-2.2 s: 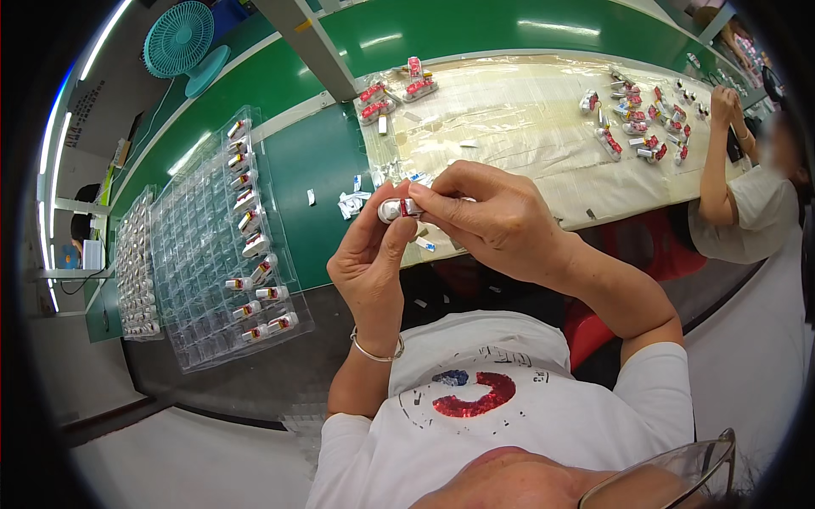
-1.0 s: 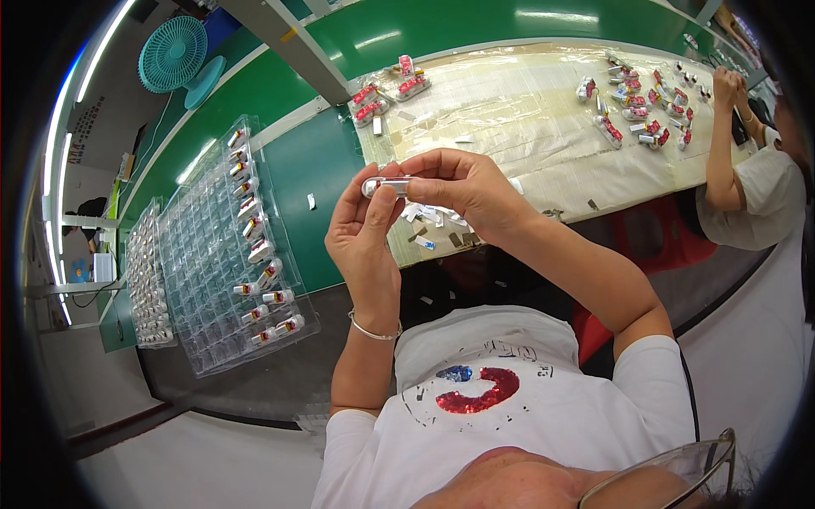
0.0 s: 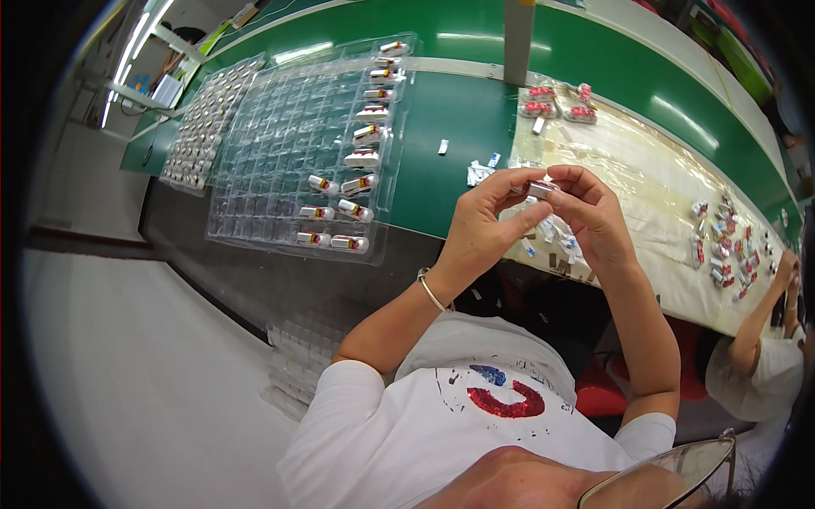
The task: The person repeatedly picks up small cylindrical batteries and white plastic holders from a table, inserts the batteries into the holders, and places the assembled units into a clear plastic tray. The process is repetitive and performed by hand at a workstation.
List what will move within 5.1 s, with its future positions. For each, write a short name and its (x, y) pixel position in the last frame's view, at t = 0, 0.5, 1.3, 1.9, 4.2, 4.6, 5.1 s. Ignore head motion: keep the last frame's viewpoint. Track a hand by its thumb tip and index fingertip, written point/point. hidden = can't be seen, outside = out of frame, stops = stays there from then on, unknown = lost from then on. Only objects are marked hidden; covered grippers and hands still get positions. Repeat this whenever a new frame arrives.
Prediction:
white holder with red circuit board and battery: (541, 190) (325, 152) (331, 157) stops
white holder with red circuit board and battery: (537, 108) (537, 108) (537, 128) (550, 216) (546, 220) (556, 187) (548, 186)
left hand: (541, 203)/(543, 178) (316, 163)/(314, 147) (333, 168)/(333, 140) (546, 190)/(560, 193) (539, 187)/(556, 181) (545, 205)/(546, 161) (542, 195)/(541, 162)
right hand: (553, 192)/(550, 171) (533, 173)/(526, 159) (551, 130)/(555, 127) (570, 202)/(572, 195) (571, 196)/(560, 177) (589, 189)/(584, 164) (572, 209)/(572, 181)

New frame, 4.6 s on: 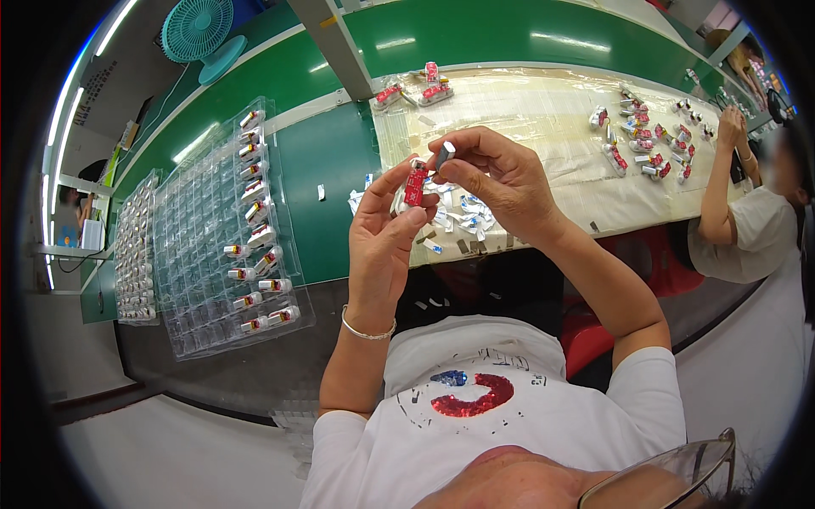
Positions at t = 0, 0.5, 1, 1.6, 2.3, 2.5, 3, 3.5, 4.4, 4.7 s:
white holder with red circuit board and battery: (415, 187) (407, 191) (402, 197) (411, 201) (411, 194) (424, 194) (431, 198) (308, 229) (236, 224) (236, 224)
white holder with red circuit board and battery: (433, 94) (433, 94) (433, 94) (433, 94) (433, 94) (433, 94) (433, 94) (433, 94) (434, 104) (416, 146)
left hand: (415, 207)/(403, 165) (408, 200)/(397, 168) (409, 208)/(398, 174) (411, 211)/(400, 178) (382, 213)/(370, 177) (378, 222)/(368, 179) (401, 228)/(394, 193) (341, 219)/(332, 195) (253, 227)/(242, 203) (392, 180)/(405, 175)
right hand: (446, 171)/(434, 149) (438, 200)/(423, 174) (441, 206)/(423, 180) (450, 210)/(431, 182) (427, 216)/(414, 171) (427, 231)/(410, 174) (424, 222)/(409, 179) (406, 200)/(391, 172) (449, 110)/(447, 97) (432, 155)/(434, 146)

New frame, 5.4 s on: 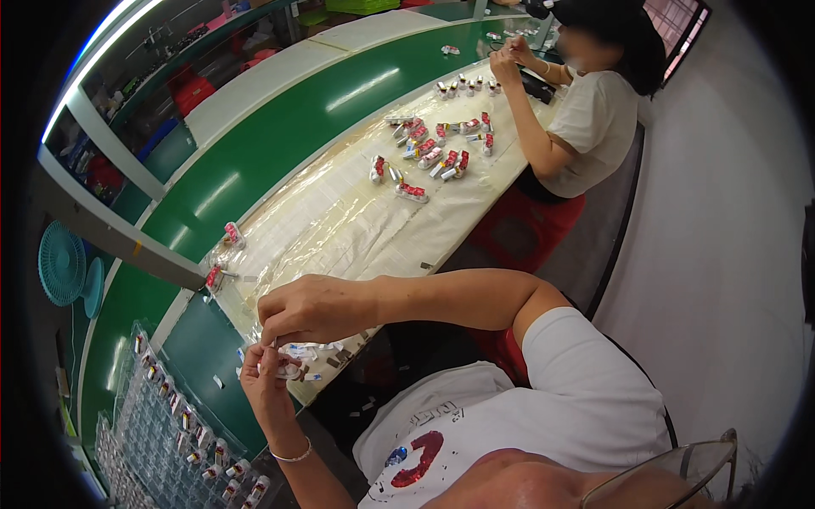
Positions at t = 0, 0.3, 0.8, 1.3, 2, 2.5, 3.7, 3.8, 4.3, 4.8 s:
left hand: (265, 348)/(273, 348) (257, 348)/(272, 342) (263, 343)/(275, 335) (270, 343)/(278, 337) (264, 347)/(275, 337) (271, 349)/(281, 346) (263, 352)/(270, 336) (255, 358)/(253, 334) (262, 369)/(257, 344) (264, 367)/(253, 342)
right hand: (285, 348)/(276, 345) (284, 347)/(271, 347) (274, 337)/(267, 329) (285, 334)/(285, 330) (279, 337)/(271, 332) (289, 343)/(293, 337) (272, 336)/(263, 331) (266, 330)/(258, 324) (269, 346)/(259, 335) (274, 357)/(254, 345)

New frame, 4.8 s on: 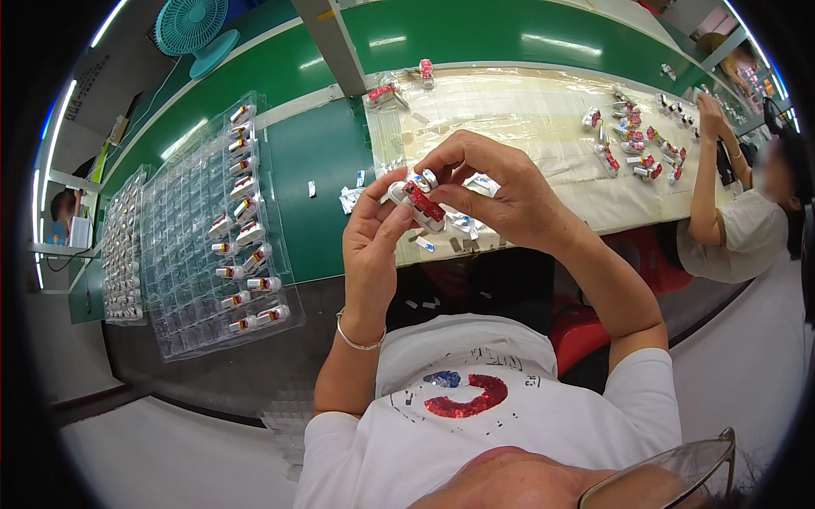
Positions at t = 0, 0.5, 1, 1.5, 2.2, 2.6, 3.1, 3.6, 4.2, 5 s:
white holder with red circuit board and battery: (419, 204) (411, 196) (393, 195) (392, 197) (391, 196) (403, 190) (399, 200) (389, 193) (382, 194) (343, 219)
left hand: (400, 203)/(402, 171) (406, 209)/(407, 179) (396, 204)/(385, 176) (395, 208)/(387, 178) (395, 202)/(387, 173) (373, 186)/(378, 165) (388, 212)/(366, 175) (375, 191)/(373, 173) (338, 191)/(364, 182) (338, 242)/(332, 220)
right hand: (434, 199)/(423, 173) (435, 199)/(421, 175) (424, 205)/(412, 181) (420, 210)/(409, 184) (424, 211)/(414, 190) (434, 192)/(420, 163) (421, 207)/(410, 177) (407, 181)/(397, 179) (413, 165)/(396, 179) (387, 192)/(376, 182)

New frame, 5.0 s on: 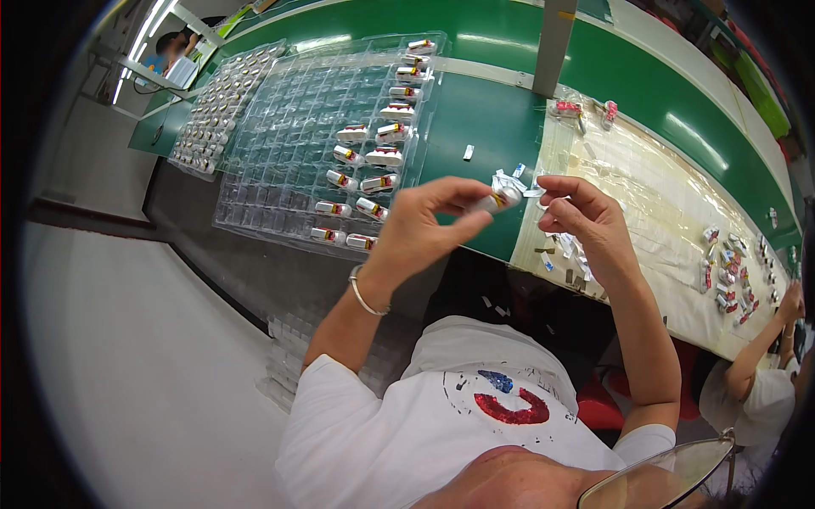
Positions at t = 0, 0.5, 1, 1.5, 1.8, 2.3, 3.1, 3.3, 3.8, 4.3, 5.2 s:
white holder with red circuit board and battery: (499, 199) (359, 115) stops
white holder with red circuit board and battery: (567, 108) (567, 108) (562, 108) (530, 202) (532, 240) (550, 236) (555, 239) (555, 242) (554, 239) (555, 236) (567, 239)
left hand: (483, 216)/(487, 193) (356, 113)/(358, 108) (349, 113)/(356, 107) (511, 179)/(511, 133) (554, 209)/(561, 209) (547, 199)/(553, 208) (547, 205)/(555, 216) (552, 211)/(556, 222) (548, 205)/(554, 215) (548, 206)/(552, 212) (549, 202)/(565, 191)
right hand: (553, 199)/(540, 184) (615, 162)/(603, 155) (576, 126)/(582, 122) (560, 192)/(551, 180) (567, 202)/(559, 195) (573, 208)/(576, 203) (575, 227)/(580, 221) (576, 228)/(581, 226) (571, 226)/(579, 223) (570, 222)/(583, 222) (595, 209)/(581, 192)

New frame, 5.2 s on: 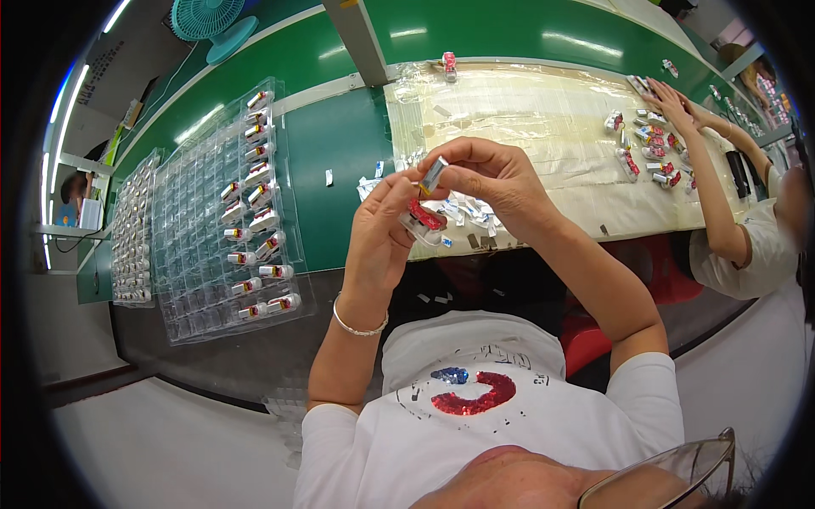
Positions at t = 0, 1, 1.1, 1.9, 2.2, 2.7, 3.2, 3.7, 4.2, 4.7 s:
white holder with red circuit board and battery: (425, 219) (410, 187) (408, 188) (401, 192) (399, 198) (404, 201) (413, 196) (423, 204) (422, 203) (415, 208)
left hand: (404, 189)/(421, 168) (391, 193)/(393, 165) (407, 197)/(404, 167) (412, 205)/(395, 175) (408, 209)/(396, 177) (412, 212)/(399, 175) (408, 201)/(401, 180) (408, 224)/(400, 200) (415, 222)/(404, 195) (405, 228)/(404, 202)
right hand: (446, 173)/(429, 162) (436, 175)/(423, 159) (435, 178)/(426, 156) (446, 198)/(422, 170) (445, 205)/(418, 178) (451, 215)/(425, 180) (436, 209)/(421, 173) (442, 220)/(430, 172) (437, 215)/(428, 179) (426, 219)/(418, 191)

